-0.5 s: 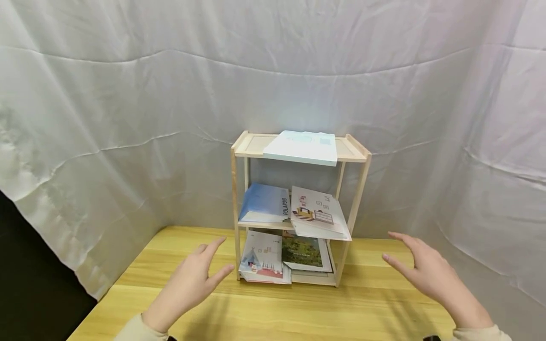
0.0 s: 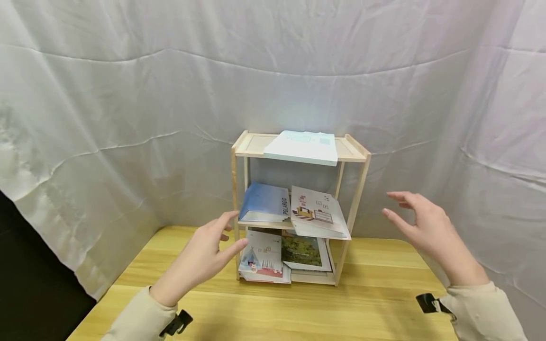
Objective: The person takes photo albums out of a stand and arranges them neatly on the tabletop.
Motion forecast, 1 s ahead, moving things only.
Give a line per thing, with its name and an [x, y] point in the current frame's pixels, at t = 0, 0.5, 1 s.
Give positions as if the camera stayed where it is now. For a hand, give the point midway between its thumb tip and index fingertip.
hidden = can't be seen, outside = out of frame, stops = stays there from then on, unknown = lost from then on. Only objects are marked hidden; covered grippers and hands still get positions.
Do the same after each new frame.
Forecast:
left hand: [247, 226] [264, 204] [275, 187]
right hand: [387, 205] [382, 171] [365, 151]

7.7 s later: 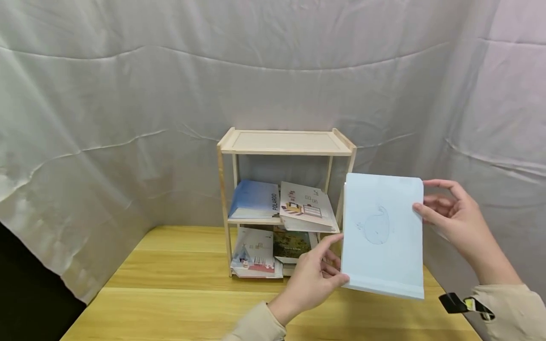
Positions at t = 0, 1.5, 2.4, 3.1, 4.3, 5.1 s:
light blue whale photo album: [383, 234] [373, 266] [367, 274] [367, 272] [364, 267] [364, 264]
left hand: [349, 257] [354, 277] [352, 293] [351, 291] [350, 286] [349, 281]
right hand: [421, 197] [392, 245] [382, 261] [383, 265] [380, 261] [377, 260]

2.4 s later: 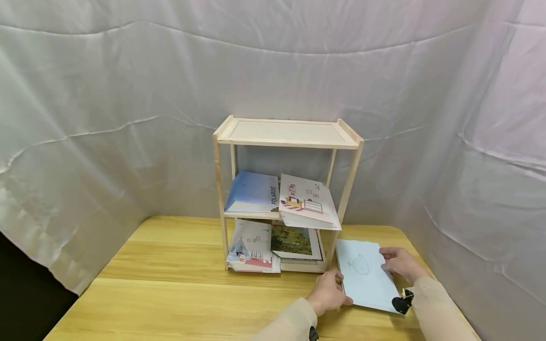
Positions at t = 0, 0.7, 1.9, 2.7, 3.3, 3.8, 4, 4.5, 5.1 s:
light blue whale photo album: [367, 272] [366, 270] [363, 265] [363, 261] stops
left hand: [350, 291] [350, 289] [349, 283] [348, 279] [348, 278] [348, 278] [347, 276] [348, 277] [346, 282]
right hand: [382, 258] [383, 262] [379, 258] [377, 258] [377, 257] [378, 258] [377, 257] [377, 258] [372, 254]

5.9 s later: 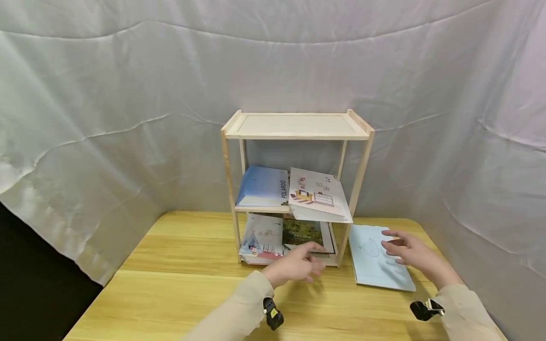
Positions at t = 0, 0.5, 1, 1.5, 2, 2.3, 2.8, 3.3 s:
left hand: [327, 258] [317, 245] [308, 237] [297, 227] [293, 216] [292, 210] [292, 202] [294, 195]
right hand: [384, 238] [380, 235] [378, 228] [371, 222] [364, 221] [359, 218] [353, 215] [350, 209]

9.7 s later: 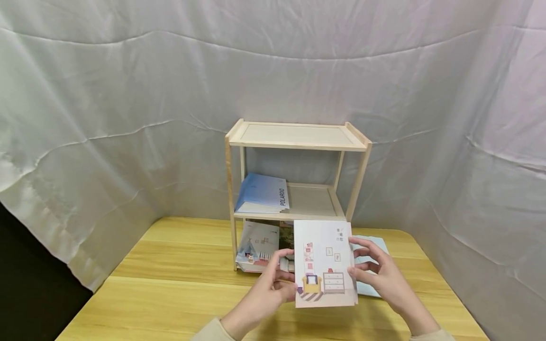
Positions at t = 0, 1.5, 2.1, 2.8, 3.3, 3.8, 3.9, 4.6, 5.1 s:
white album with room illustration: [325, 263] [351, 298] [360, 310] [367, 315] [372, 315] [379, 323] [381, 324] [391, 327] [396, 323]
left hand: [297, 268] [326, 301] [334, 314] [344, 319] [350, 319] [357, 328] [359, 329] [369, 329] [375, 324]
right hand: [350, 255] [376, 291] [385, 307] [392, 314] [396, 316] [405, 322] [406, 324] [418, 329] [421, 323]

